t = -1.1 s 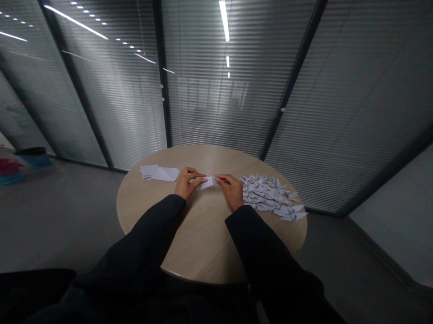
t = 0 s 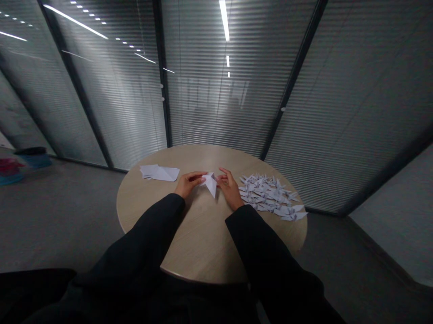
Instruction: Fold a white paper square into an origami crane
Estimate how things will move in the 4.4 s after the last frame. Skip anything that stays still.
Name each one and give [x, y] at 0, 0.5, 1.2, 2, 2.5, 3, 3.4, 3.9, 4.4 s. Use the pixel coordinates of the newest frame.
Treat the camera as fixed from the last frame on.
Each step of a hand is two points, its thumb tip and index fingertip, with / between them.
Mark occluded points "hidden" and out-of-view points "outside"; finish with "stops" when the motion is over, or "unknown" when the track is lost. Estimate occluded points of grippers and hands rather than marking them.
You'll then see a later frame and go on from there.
left hand: [206, 179]/[206, 174] [204, 177]/[205, 173] [205, 178]/[206, 176] [206, 180]/[208, 178] [207, 181]/[207, 178] [211, 186]/[209, 176] [208, 183]/[208, 178] [207, 181]/[207, 178] [209, 188]/[208, 175]
right hand: [216, 178]/[219, 168] [213, 181]/[214, 171] [215, 179]/[213, 176] [214, 180]/[212, 177] [214, 180]/[212, 178] [212, 181]/[212, 182] [211, 182]/[215, 171] [210, 183]/[211, 182] [211, 182]/[212, 181]

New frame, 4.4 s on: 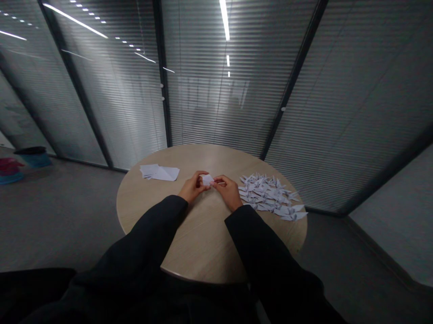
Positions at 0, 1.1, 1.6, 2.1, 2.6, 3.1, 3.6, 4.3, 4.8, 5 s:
folded white paper: [208, 181] [212, 183] [212, 183] [210, 186] [210, 186] [208, 188] [206, 185] [206, 188] stops
left hand: [209, 188]/[208, 175] [209, 184]/[210, 181] [208, 181]/[208, 178] [210, 182]/[208, 181] [208, 182]/[207, 182] [208, 181]/[209, 180] [211, 187]/[210, 174] [207, 177]/[207, 185] [207, 180]/[208, 184] [209, 181]/[208, 181]
right hand: [211, 182]/[213, 181] [214, 180]/[214, 181] [211, 182]/[213, 183] [210, 184]/[210, 186] [212, 182]/[211, 187] [205, 192]/[205, 195] [205, 192]/[205, 195] [204, 193]/[203, 197] [204, 191]/[203, 198] [205, 189]/[204, 198]

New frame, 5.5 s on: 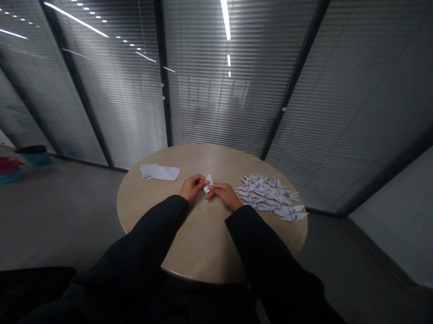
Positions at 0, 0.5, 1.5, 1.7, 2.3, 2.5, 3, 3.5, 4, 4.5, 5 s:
left hand: [209, 182]/[207, 185] [211, 183]/[208, 184] [211, 183]/[207, 187] [212, 184]/[207, 188] [214, 188]/[210, 191] [215, 188]/[211, 192] [213, 186]/[210, 192] [216, 191]/[213, 194] [214, 186]/[211, 191] stops
right hand: [208, 185]/[207, 196] [210, 185]/[211, 191] [213, 183]/[214, 188] [212, 183]/[212, 185] [213, 182]/[214, 183] [214, 181]/[216, 184] [217, 178]/[216, 180] [217, 177]/[214, 177] [216, 179]/[212, 171] stops

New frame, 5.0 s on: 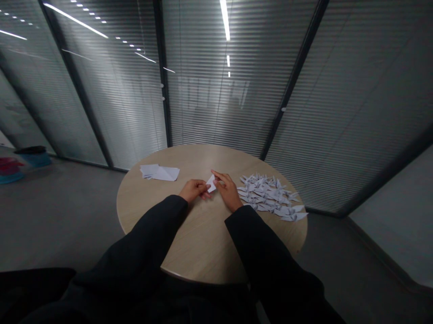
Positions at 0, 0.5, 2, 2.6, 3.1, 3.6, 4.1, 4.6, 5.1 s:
left hand: [213, 186]/[210, 191] [213, 186]/[210, 191] [213, 185]/[210, 190] [213, 185]/[210, 190] [214, 186]/[211, 189] [213, 186]/[211, 187] [211, 187]/[210, 183] [206, 181]/[210, 179] [208, 180]/[208, 179]
right hand: [216, 181]/[212, 171] [215, 181]/[212, 172] [214, 182]/[211, 172] [214, 182]/[210, 176] [212, 183]/[209, 182] [210, 183]/[208, 183] [214, 183]/[209, 183] [214, 183]/[209, 184] [215, 181]/[211, 179]

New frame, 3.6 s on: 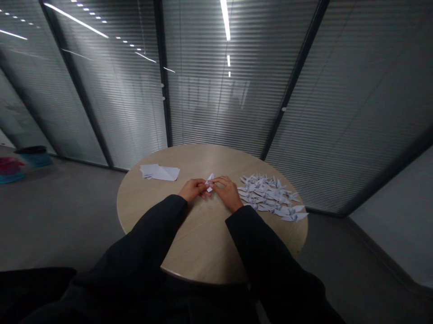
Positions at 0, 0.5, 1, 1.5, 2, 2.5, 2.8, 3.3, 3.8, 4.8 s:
left hand: [213, 186]/[211, 187] [211, 187]/[211, 183] [206, 181]/[210, 179] [208, 180]/[208, 179] [210, 182]/[206, 182] [210, 183]/[207, 185] [209, 182]/[207, 185] [204, 172]/[209, 189] [207, 182]/[208, 187] [209, 185]/[206, 189]
right hand: [210, 183]/[208, 183] [214, 183]/[209, 183] [214, 183]/[209, 184] [215, 181]/[211, 179] [212, 183]/[213, 181] [210, 185]/[212, 187] [210, 185]/[212, 187] [212, 183]/[213, 185] [212, 187]/[207, 185] [205, 191]/[206, 191]

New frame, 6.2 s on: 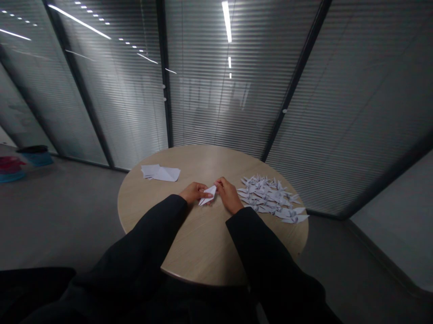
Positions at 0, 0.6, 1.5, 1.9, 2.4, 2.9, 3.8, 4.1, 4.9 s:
left hand: [215, 197]/[211, 197] [215, 195]/[210, 194] [214, 191]/[210, 196] [213, 191]/[211, 196] [213, 189]/[212, 196] [213, 186]/[213, 194] [213, 197]/[211, 192] stops
right hand: [216, 183]/[215, 186] [210, 187]/[213, 176] [215, 183]/[212, 182] [215, 183]/[212, 182] [216, 182]/[213, 181] [217, 181]/[214, 180] [215, 182]/[212, 181] stops

